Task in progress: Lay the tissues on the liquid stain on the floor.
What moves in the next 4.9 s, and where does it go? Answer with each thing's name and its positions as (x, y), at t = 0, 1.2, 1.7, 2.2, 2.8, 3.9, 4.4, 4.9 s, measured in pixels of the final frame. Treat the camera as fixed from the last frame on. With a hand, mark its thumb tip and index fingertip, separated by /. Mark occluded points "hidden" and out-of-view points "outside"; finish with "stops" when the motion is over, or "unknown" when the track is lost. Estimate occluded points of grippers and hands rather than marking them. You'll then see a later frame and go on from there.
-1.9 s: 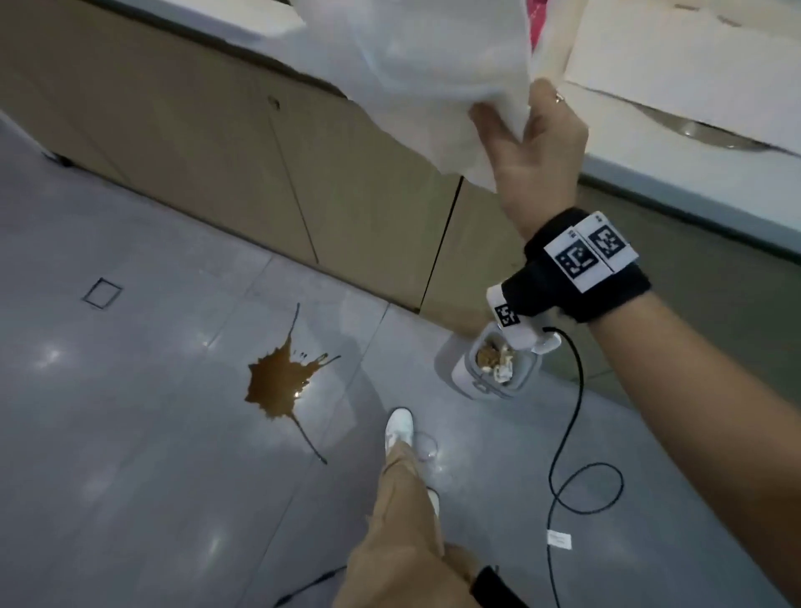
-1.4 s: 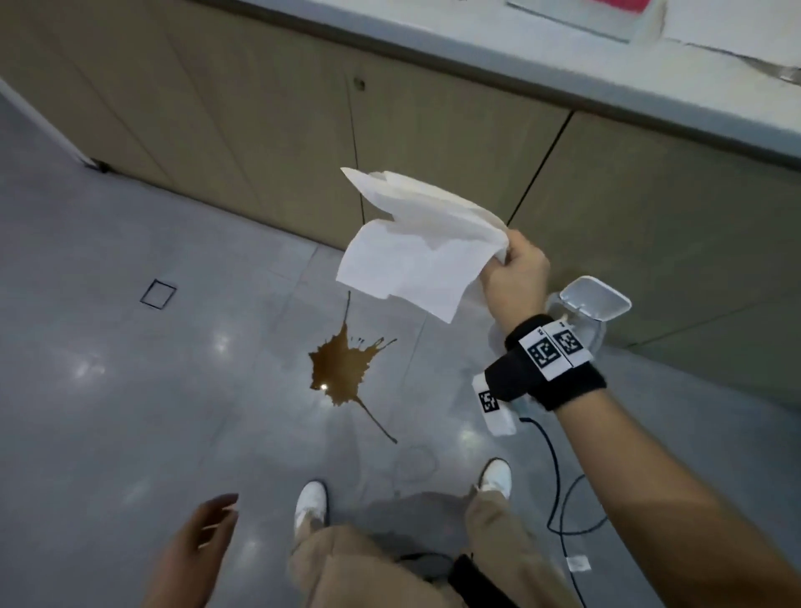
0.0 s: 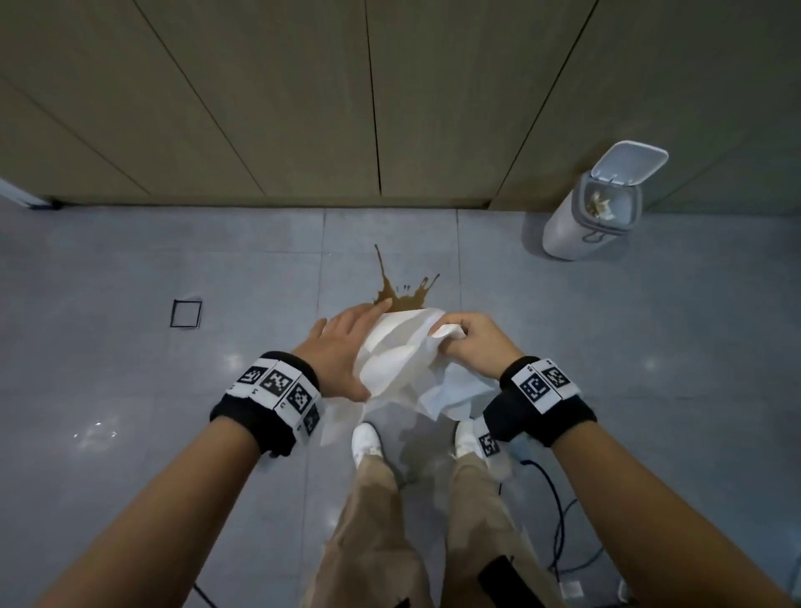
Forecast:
white paper tissue: (407, 364) (392, 378) (381, 367) (375, 304) (392, 317) (386, 321) (392, 328) (379, 312)
white paper tissue: hidden hidden hidden (399, 332) (452, 357) (445, 358) stops
left hand: (368, 396)/(384, 298) (375, 360)/(375, 359) unknown
right hand: (440, 346)/(425, 343) (412, 374)/(420, 369) (417, 364)/(418, 361) (424, 335)/(424, 330) (480, 366)/(483, 364) (417, 354)/(436, 346) (430, 330)/(431, 323) (419, 316)/(419, 316)

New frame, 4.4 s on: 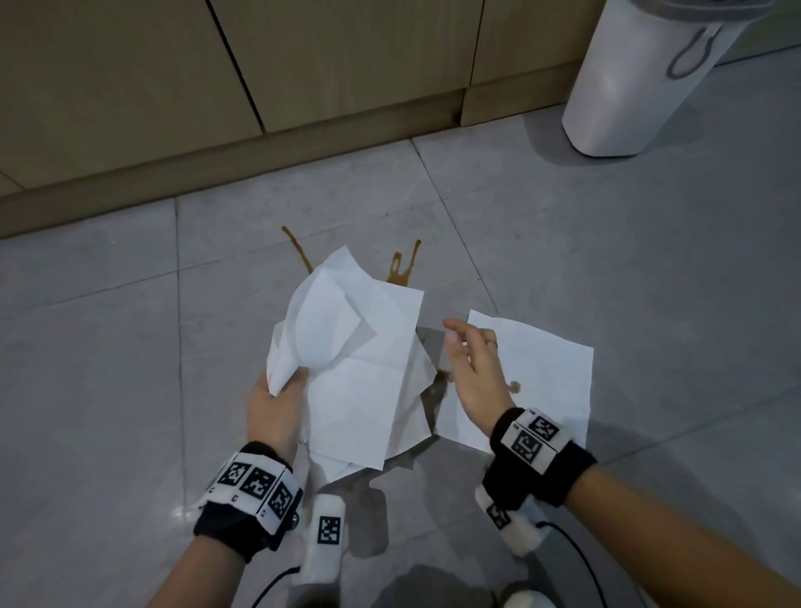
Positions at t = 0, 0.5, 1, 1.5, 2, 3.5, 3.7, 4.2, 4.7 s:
white paper tissue: (350, 364) (300, 329) (309, 321) (181, 296) (135, 311) (187, 317) (188, 321) stops
white paper tissue: hidden (363, 372) (370, 364) (371, 282) (378, 388) (375, 399) stops
left hand: (306, 366)/(308, 361) (266, 353)/(314, 347) (289, 337)/(317, 333) (163, 333)/(189, 299) (113, 348)/(133, 307) (165, 350)/(190, 321) (164, 358)/(175, 326) stops
right hand: (446, 334)/(441, 321) (407, 306)/(407, 305) (418, 287)/(413, 293) (456, 267)/(456, 271) (436, 338)/(433, 342) (392, 401)/(419, 362) (397, 412)/(427, 370) (383, 389)/(412, 353) (406, 377)/(437, 342)

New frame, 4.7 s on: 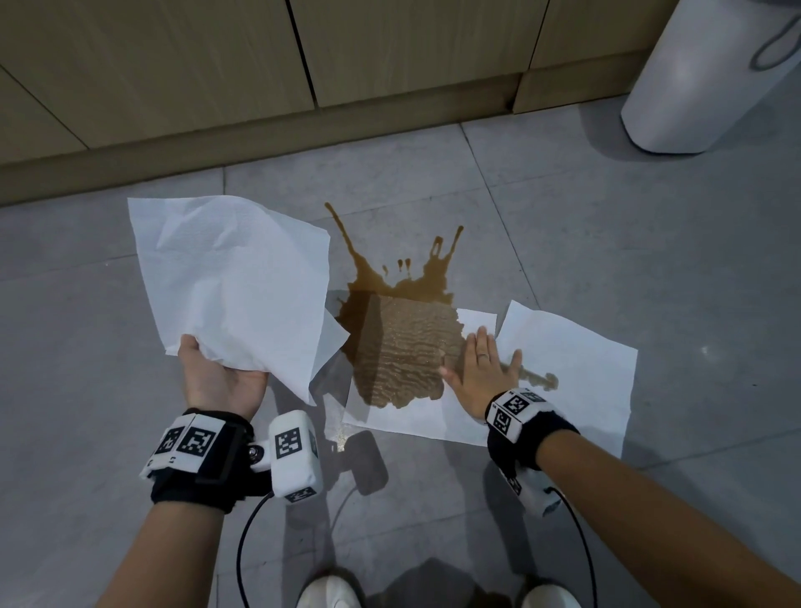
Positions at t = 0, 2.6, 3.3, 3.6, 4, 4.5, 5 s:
white paper tissue: (235, 286) (260, 238) (396, 193) (456, 154) (559, 177) (550, 187) (547, 192)
white paper tissue: hidden hidden (341, 237) (345, 218) (353, 265) (355, 292) (352, 299)
left hand: (215, 317)/(228, 288) (171, 259)/(242, 244) (292, 268)/(294, 219) (314, 248)/(297, 218) (334, 323)/(311, 313) (336, 347)/(311, 335) (338, 361)/(310, 339)
right hand: (441, 361)/(474, 330) (321, 253)/(316, 255) (438, 162)/(419, 171) (524, 131)/(491, 137) (602, 166)/(576, 156) (598, 175)/(565, 167) (593, 175)/(557, 169)

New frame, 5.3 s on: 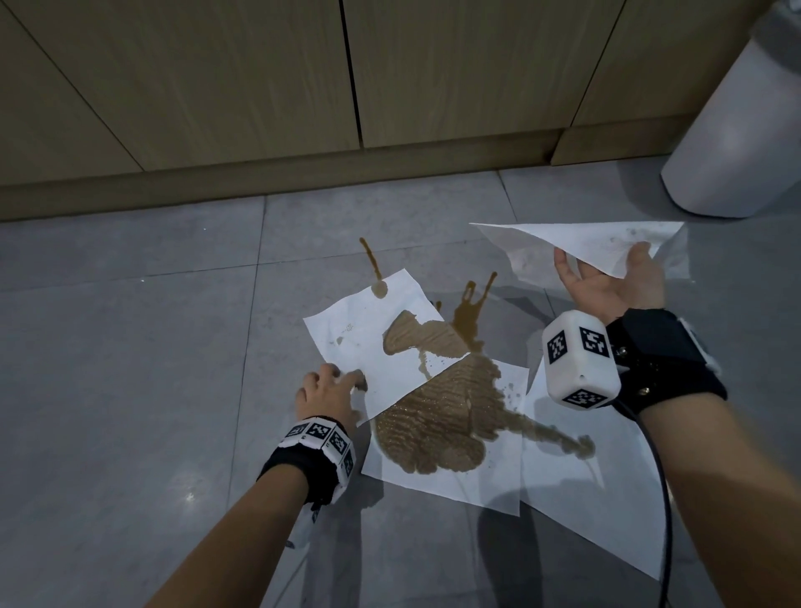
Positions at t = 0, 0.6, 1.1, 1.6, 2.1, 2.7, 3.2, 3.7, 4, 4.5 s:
white paper tissue: (586, 248) (499, 209) (447, 293) (455, 310) stops
left hand: (357, 406)/(363, 377) (342, 435)/(294, 365) (341, 434)/(296, 365) (343, 432)/(296, 364) (342, 434)/(297, 364) stops
right hand: (637, 235)/(599, 225) (554, 203)/(525, 195) (486, 324)/(481, 331) (497, 350)/(501, 350) (457, 329)/(481, 290) (416, 341)/(421, 305) (409, 328)/(414, 297) (397, 321)/(405, 291) (389, 318)/(396, 285) (376, 306)/(385, 280)

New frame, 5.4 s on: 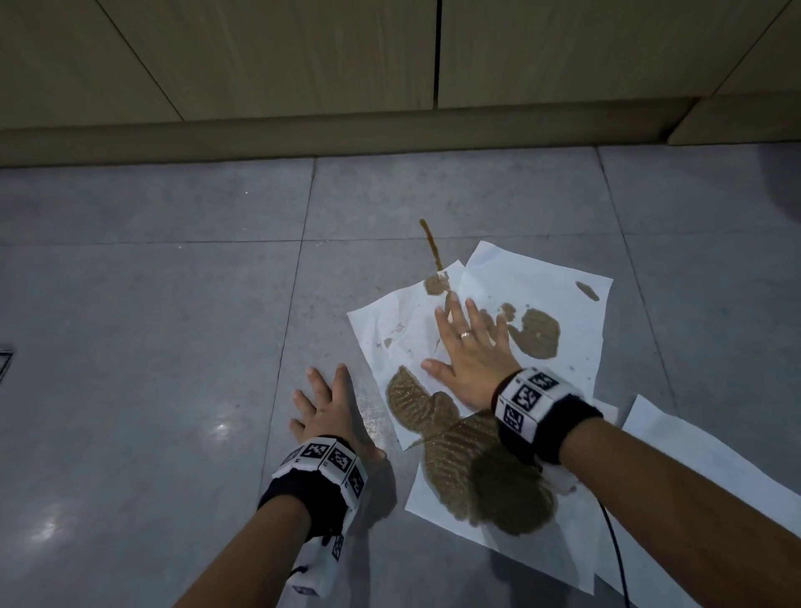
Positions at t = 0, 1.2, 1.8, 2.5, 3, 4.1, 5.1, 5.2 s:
left hand: (379, 454)/(339, 363) (386, 450)/(372, 357) (385, 452)/(376, 361) (413, 443)/(426, 388) (503, 513)/(505, 453) (565, 603)/(567, 522) (427, 472)/(420, 420) (442, 461)/(441, 410)
right hand: (421, 355)/(440, 307) (390, 377)/(415, 326) (383, 370)/(399, 324) (505, 482)/(514, 444) (543, 529)/(561, 506) (589, 538)/(578, 541) (547, 573)/(564, 546) (545, 572)/(563, 549)

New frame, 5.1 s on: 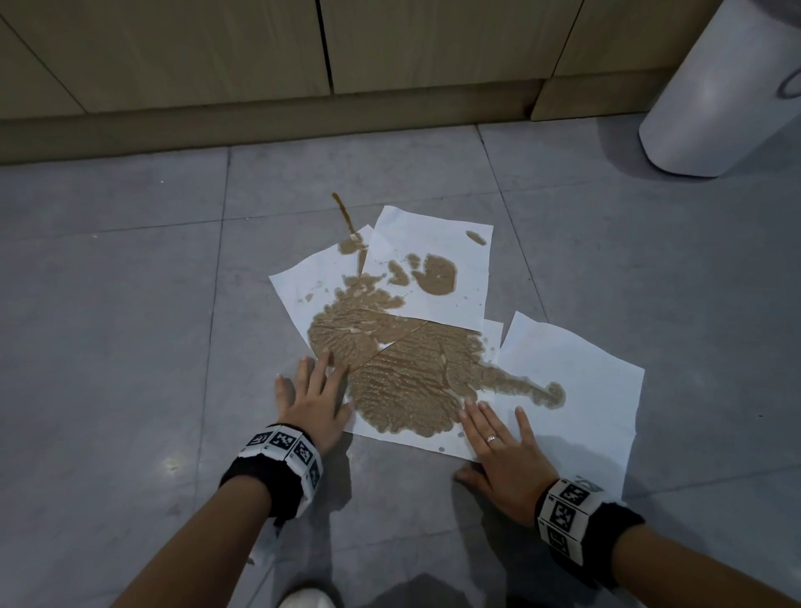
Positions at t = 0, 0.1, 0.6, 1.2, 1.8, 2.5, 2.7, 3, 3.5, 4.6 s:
left hand: (352, 397)/(345, 359) (363, 384)/(360, 345) (391, 365)/(384, 337) (417, 365)/(410, 329) (477, 449)/(474, 433) (413, 426)/(409, 397) (383, 412)/(366, 363) (371, 429)/(367, 428) (442, 499)/(452, 470) (493, 450)/(496, 403)
right hand: (456, 456)/(476, 443) (455, 456)/(475, 446) (461, 456)/(475, 449) (472, 374)/(481, 342) (481, 349)/(477, 325) (492, 444)/(483, 441) (479, 452)/(474, 456) (478, 454)/(481, 464) (476, 470)/(473, 471) (509, 429)/(514, 404)

